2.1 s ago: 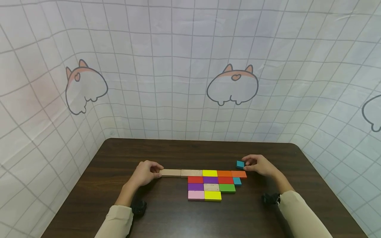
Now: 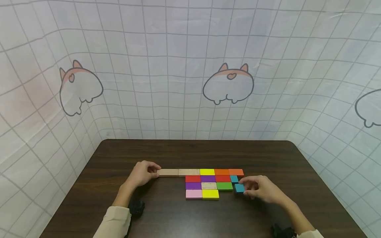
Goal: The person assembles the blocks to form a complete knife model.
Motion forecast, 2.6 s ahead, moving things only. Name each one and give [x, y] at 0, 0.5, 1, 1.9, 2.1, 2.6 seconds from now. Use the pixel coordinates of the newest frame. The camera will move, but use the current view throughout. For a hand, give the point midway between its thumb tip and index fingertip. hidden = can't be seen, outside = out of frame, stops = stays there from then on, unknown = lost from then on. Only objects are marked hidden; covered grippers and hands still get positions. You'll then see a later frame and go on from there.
small teal square block: [239, 188] [231, 194] [228, 194] [225, 194] stops
right hand: [239, 186] [230, 191] [228, 191] [226, 191] stops

